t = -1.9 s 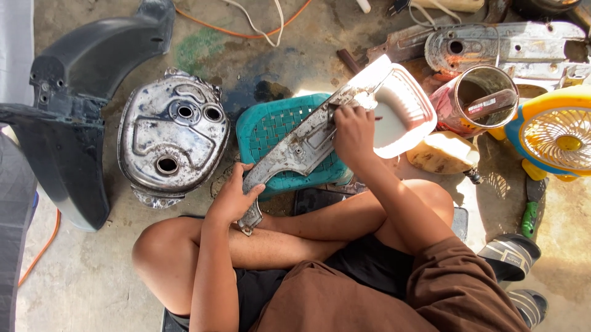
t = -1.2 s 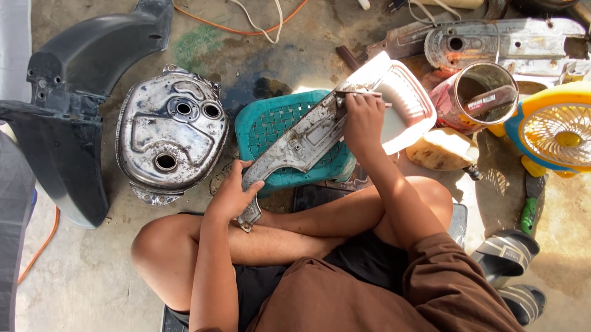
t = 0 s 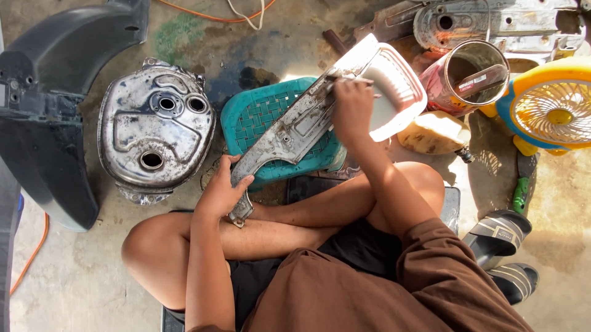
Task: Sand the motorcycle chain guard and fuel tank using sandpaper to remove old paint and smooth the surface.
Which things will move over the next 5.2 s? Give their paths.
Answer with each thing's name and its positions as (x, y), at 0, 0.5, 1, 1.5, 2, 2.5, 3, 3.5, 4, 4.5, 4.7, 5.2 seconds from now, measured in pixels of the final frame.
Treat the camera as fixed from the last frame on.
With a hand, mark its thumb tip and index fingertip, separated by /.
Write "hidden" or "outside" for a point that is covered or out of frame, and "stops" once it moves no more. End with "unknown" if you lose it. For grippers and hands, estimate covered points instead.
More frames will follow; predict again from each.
dark brown folded sandpaper: (344, 79) (339, 91) (324, 100) (340, 78) (327, 95) (335, 90) (341, 84) (325, 100) (343, 80) (329, 98) (332, 94) (341, 80)
right hand: (341, 95)/(336, 92) (335, 104)/(331, 99) (325, 121)/(316, 112) (344, 99)/(337, 88) (324, 115)/(315, 108) (332, 107)/(326, 100) (336, 102)/(331, 96) (322, 120)/(311, 112) (341, 101)/(337, 90) (325, 119)/(318, 109) (327, 110)/(322, 103) (338, 93)/(335, 89)

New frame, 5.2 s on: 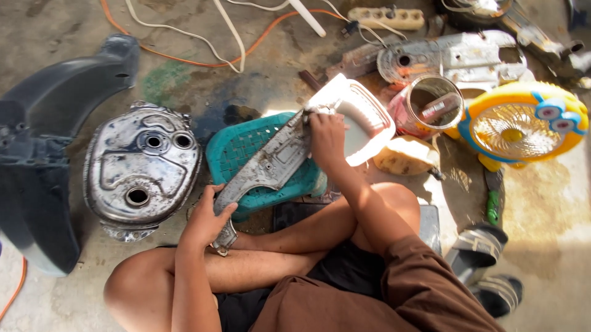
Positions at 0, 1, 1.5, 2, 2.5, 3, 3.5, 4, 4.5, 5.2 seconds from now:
dark brown folded sandpaper: (317, 113) (318, 109) (307, 128) (309, 124) (315, 115) (300, 133) (317, 111) (294, 140) (302, 130) (295, 136)
right hand: (315, 125)/(312, 121) (317, 123)/(312, 116) (302, 144)/(296, 138) (305, 137)/(301, 133) (314, 128)/(308, 123) (296, 148)/(291, 143) (314, 125)/(310, 120) (291, 156)/(285, 150) (285, 151)/(289, 137) (273, 167)/(278, 141)

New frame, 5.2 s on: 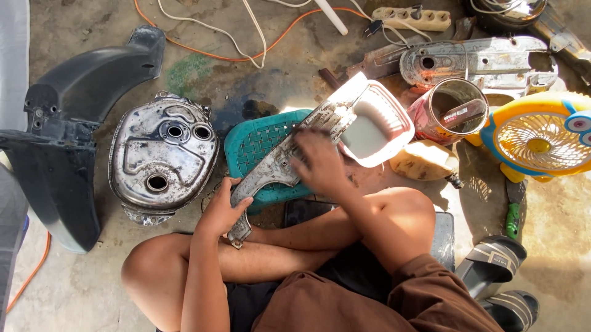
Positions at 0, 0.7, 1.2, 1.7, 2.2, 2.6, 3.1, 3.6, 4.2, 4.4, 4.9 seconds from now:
dark brown folded sandpaper: (311, 132) (299, 140) (329, 113) (307, 135) (301, 139) (310, 139) (339, 113) (327, 125) (314, 129) (328, 121) (309, 137)
right hand: (288, 162)/(294, 136) (278, 173)/(286, 149) (304, 134)/(314, 118) (279, 167)/(290, 141) (281, 168)/(288, 146) (288, 165)/(298, 144) (313, 132)/(327, 116) (295, 147)/(310, 130) (291, 157)/(301, 135) (298, 145)/(313, 126) (280, 172)/(294, 145)

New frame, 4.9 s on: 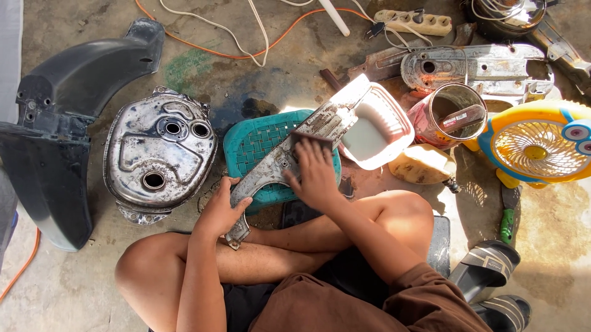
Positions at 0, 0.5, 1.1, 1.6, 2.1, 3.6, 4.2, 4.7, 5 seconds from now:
dark brown folded sandpaper: (311, 139) (316, 133) (341, 116) (311, 139) (312, 139) (329, 124) (322, 125) (337, 117) (313, 134)
right hand: (281, 173)/(296, 146) (288, 162)/(301, 138) (307, 139)/(323, 122) (281, 171)/(296, 145) (288, 165)/(298, 143) (296, 148)/(312, 128) (292, 152)/(305, 130) (307, 137)/(323, 118) (285, 162)/(297, 139)

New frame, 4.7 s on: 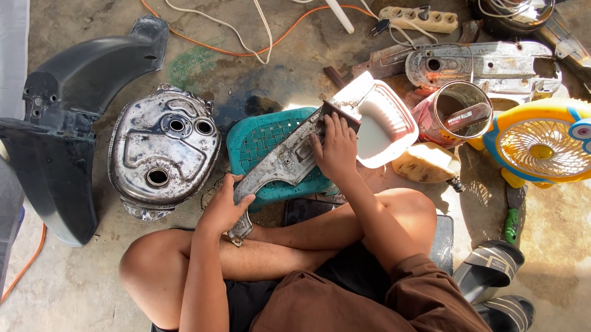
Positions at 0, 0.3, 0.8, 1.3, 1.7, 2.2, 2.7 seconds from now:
dark brown folded sandpaper: (341, 114) (316, 132) (352, 111) (333, 122) (343, 116) (314, 141) (312, 144)
right hand: (311, 135)/(327, 116) (288, 160)/(301, 137) (318, 128)/(336, 112) (299, 143)/(315, 125) (306, 135)/(326, 118) (281, 173)/(298, 146) (280, 174)/(297, 149)

